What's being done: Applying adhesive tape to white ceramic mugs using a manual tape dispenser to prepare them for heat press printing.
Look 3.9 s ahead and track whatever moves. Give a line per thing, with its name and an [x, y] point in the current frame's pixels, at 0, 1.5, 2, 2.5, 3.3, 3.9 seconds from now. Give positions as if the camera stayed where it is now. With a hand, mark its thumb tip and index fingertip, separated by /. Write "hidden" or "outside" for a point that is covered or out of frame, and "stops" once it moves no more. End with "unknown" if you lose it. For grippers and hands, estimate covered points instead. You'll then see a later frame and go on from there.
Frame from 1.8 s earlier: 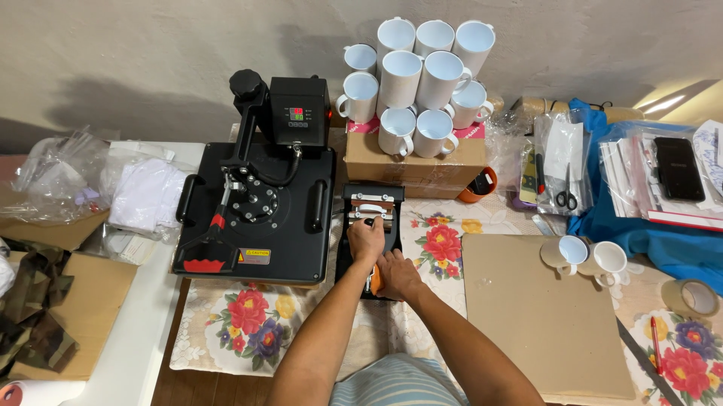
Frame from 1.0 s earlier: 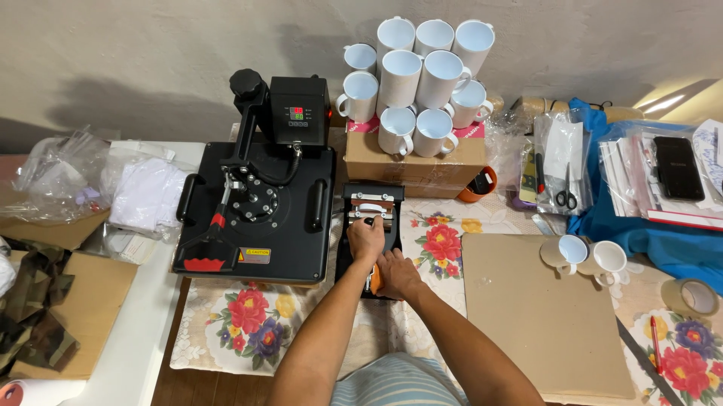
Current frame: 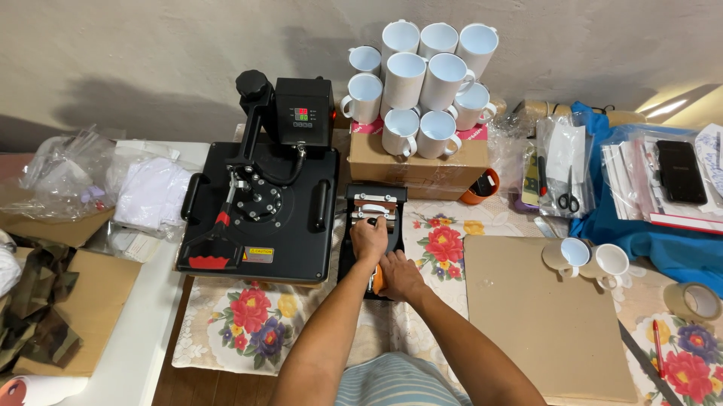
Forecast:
right hand: [378, 296]/[381, 263] [385, 279]/[384, 256] unknown

